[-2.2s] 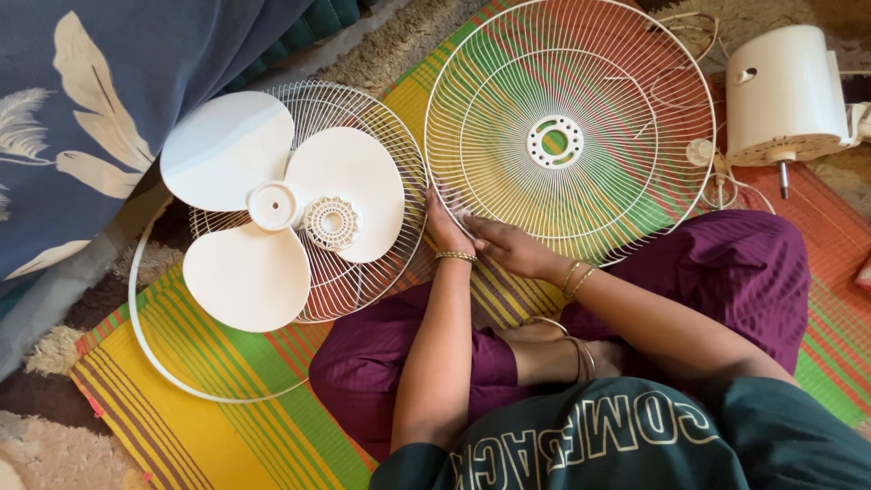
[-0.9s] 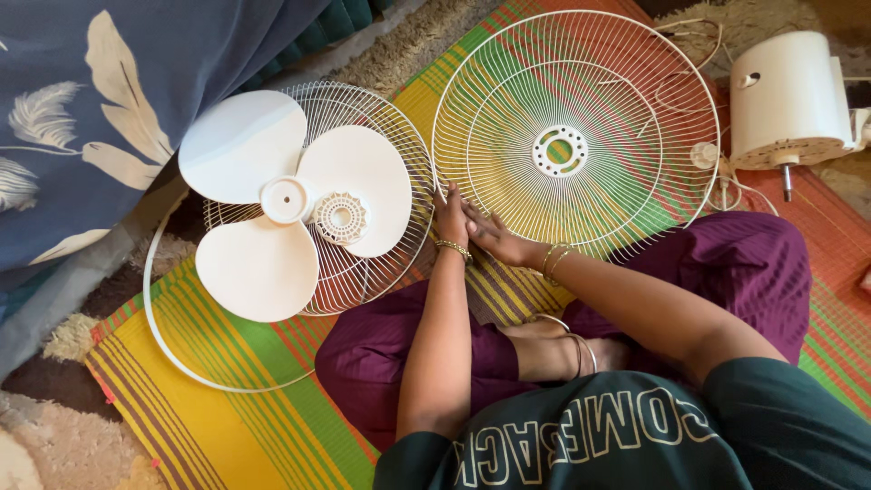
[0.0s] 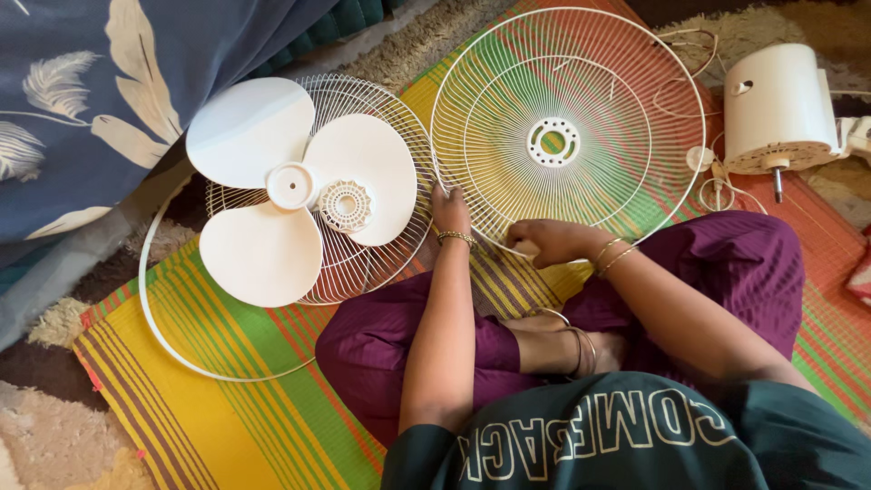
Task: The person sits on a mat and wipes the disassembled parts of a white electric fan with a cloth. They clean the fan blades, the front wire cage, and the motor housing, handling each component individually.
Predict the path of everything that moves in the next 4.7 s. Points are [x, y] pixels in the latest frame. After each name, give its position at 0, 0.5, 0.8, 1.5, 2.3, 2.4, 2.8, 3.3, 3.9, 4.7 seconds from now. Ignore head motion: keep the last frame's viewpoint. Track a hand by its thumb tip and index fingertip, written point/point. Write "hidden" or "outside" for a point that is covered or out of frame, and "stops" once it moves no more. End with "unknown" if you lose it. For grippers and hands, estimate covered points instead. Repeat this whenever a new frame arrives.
white wire fan guard with ring hub: [562, 139] [567, 133] [569, 134] [569, 135] [575, 151] [567, 150] [570, 147] stops
small white cloth: [524, 248] [535, 208] [533, 162] [495, 205] [502, 249] [505, 255] [497, 248] [483, 222] [546, 172] [545, 179]
left hand: [456, 190]/[440, 180] [469, 198]/[437, 179] [472, 209]/[445, 198] [469, 208]/[444, 197] [469, 209]/[467, 233] [470, 223]/[464, 253] [468, 213]/[462, 248] [466, 210]/[465, 254] [465, 207]/[465, 238] [472, 216]/[470, 248]
right hand: [536, 268]/[509, 248] [545, 210]/[536, 195] [545, 159]/[542, 155] [505, 214]/[499, 205] [519, 262]/[504, 251] [524, 270]/[510, 260] [507, 257]/[490, 238] [503, 240]/[484, 234] [556, 188]/[541, 179] [553, 191]/[543, 183]

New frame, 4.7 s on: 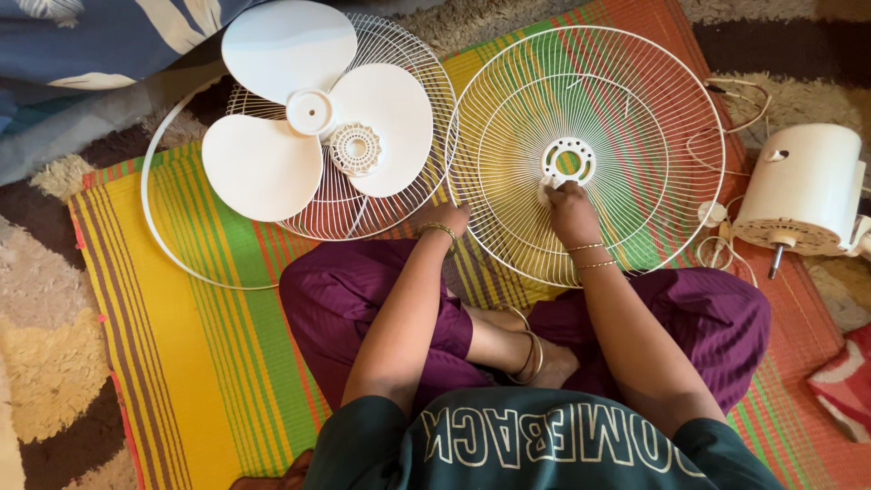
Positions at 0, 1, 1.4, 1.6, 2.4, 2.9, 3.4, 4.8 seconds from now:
small white cloth: [547, 189] [544, 209] [554, 206] [570, 180] hidden hidden hidden hidden
left hand: [466, 203]/[455, 234] [502, 231]/[516, 189] [506, 231]/[507, 197] [504, 232]/[506, 198] [499, 201]/[484, 149] [495, 212]/[484, 161] [478, 160]/[436, 147] [458, 158]/[449, 146]
right hand: [551, 203]/[544, 193] [538, 225]/[535, 221] [520, 236]/[520, 205] [526, 206]/[537, 175] [513, 188]/[524, 155] [511, 177]/[514, 148] [482, 185]/[490, 145] [492, 234]/[492, 224]

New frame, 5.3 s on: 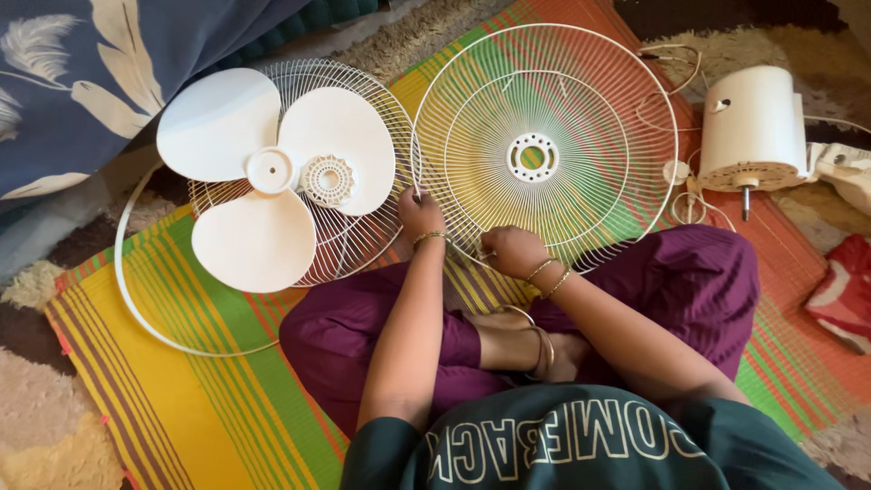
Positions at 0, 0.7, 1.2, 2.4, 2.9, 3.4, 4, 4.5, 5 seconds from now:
white wire fan guard with ring hub: [540, 154] [525, 155] [523, 167] [520, 174] [534, 133] [540, 122] [536, 119] [537, 117] [542, 113]
small white cloth: hidden [511, 242] [495, 274] [517, 258] [561, 174] [533, 139] [495, 179] [520, 147] [501, 165]
left hand: [423, 192]/[418, 191] [421, 217]/[414, 227] [427, 234]/[416, 225] [476, 214]/[458, 196] [464, 199]/[439, 165] [465, 195]/[430, 149] [461, 181]/[430, 142] [464, 184]/[438, 143] [463, 183]/[432, 139]
right hand: [488, 256]/[488, 252] [513, 248]/[514, 241] [494, 280]/[486, 262] [525, 267]/[527, 255] [567, 177]/[579, 165] [547, 150]/[544, 136] [506, 192]/[495, 185] [529, 155]/[536, 133] [504, 168]/[511, 161]

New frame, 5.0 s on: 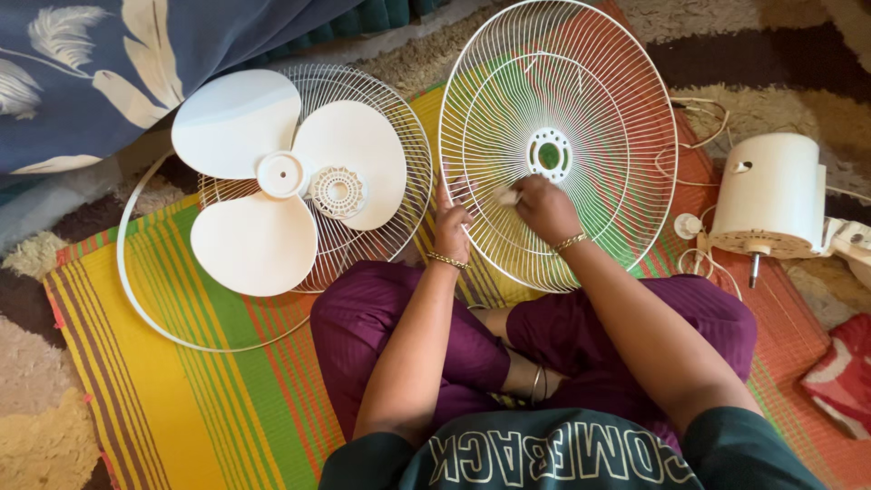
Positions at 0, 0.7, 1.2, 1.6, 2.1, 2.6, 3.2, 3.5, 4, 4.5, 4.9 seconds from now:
white wire fan guard with ring hub: [554, 150] [558, 146] [563, 143] [567, 142] [570, 143] [573, 140] [572, 140] [576, 149] [569, 158] [556, 158] [546, 163]
small white cloth: [508, 196] [492, 187] [497, 185] [531, 156] [492, 166] [545, 124] [545, 146] [508, 156] [496, 221] [496, 245] [499, 263]
left hand: [466, 211]/[440, 163] [469, 215]/[444, 161] [476, 221]/[450, 163] [476, 224]/[453, 162] [480, 226]/[462, 166] [479, 226]/[460, 165] [481, 226]/[462, 163] [497, 222]/[475, 165] [463, 193]/[469, 172] [436, 193]/[450, 177] [416, 192]/[440, 172]
right hand: [510, 200]/[518, 193] [483, 232]/[482, 182] [480, 231]/[477, 186] [534, 169]/[529, 146] [483, 220]/[479, 182] [522, 167]/[538, 129] [531, 162]/[554, 126] [504, 205]/[506, 164] [506, 253]/[492, 240] [507, 275]/[489, 258] [503, 279]/[505, 269]

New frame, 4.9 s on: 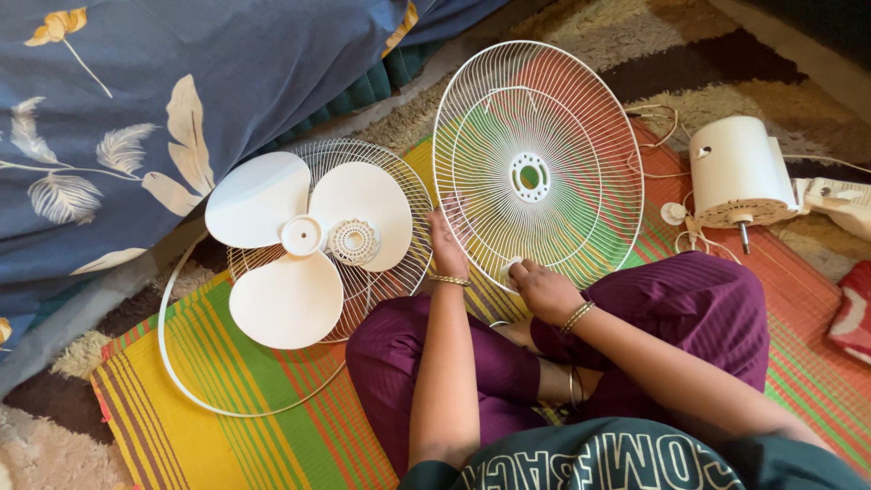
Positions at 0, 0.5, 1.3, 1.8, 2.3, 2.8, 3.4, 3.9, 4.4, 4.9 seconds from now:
white wire fan guard with ring hub: [536, 171] [530, 171] [551, 159] [545, 161] [543, 161] [554, 156] [553, 153] [553, 152] [550, 162] [536, 156]
small white cloth: [512, 269] [520, 283] [488, 220] [483, 245] [485, 221] [507, 207] [500, 186] [486, 200] [517, 188] [496, 248]
left hand: [425, 216]/[443, 197] [462, 223]/[444, 190] [480, 233]/[462, 181] [468, 217]/[471, 212] [467, 227]/[469, 224] [479, 229]/[470, 204] [482, 230]/[465, 183] [483, 227]/[464, 186] [478, 230]/[466, 195] [472, 231]/[458, 189]
right hand: [518, 284]/[518, 275] [519, 283]/[519, 276] [498, 237]/[489, 221] [488, 257]/[475, 239] [496, 237]/[491, 223] [511, 210]/[516, 196] [498, 213]/[505, 179] [485, 233]/[486, 193] [500, 218]/[518, 182] [507, 277]/[509, 269]

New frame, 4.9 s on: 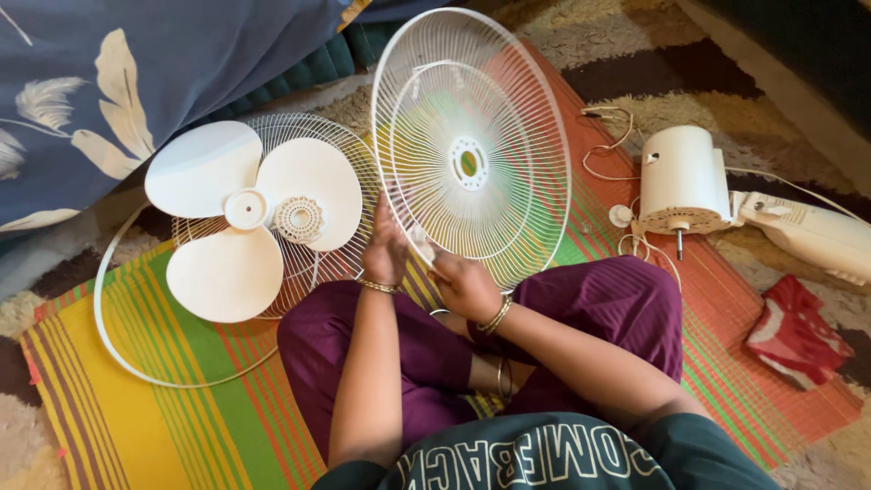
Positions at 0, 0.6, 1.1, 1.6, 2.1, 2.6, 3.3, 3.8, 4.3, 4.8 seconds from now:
white wire fan guard with ring hub: [470, 157] [524, 126] [501, 161] [492, 155] stops
small white cloth: [422, 245] [650, 155] [603, 182] [596, 198] [620, 168] [503, 171] [487, 140] hidden hidden hidden
left hand: [396, 227]/[390, 184] [389, 231]/[379, 212] [417, 219]/[414, 203] [447, 231]/[420, 201] [446, 235]/[426, 206] [492, 197]/[466, 169] [492, 201]/[472, 173] [499, 200]/[472, 181] [495, 197]/[471, 175] [492, 197]/[471, 172]
right hand: [430, 274]/[434, 267] [669, 167]/[659, 163] [620, 169]/[609, 166] [606, 187]/[598, 189] [627, 163]/[620, 162] [503, 197]/[504, 174] [477, 152]/[495, 121] [486, 118]/[502, 93] [501, 143]/[507, 122] [510, 194]/[512, 168]

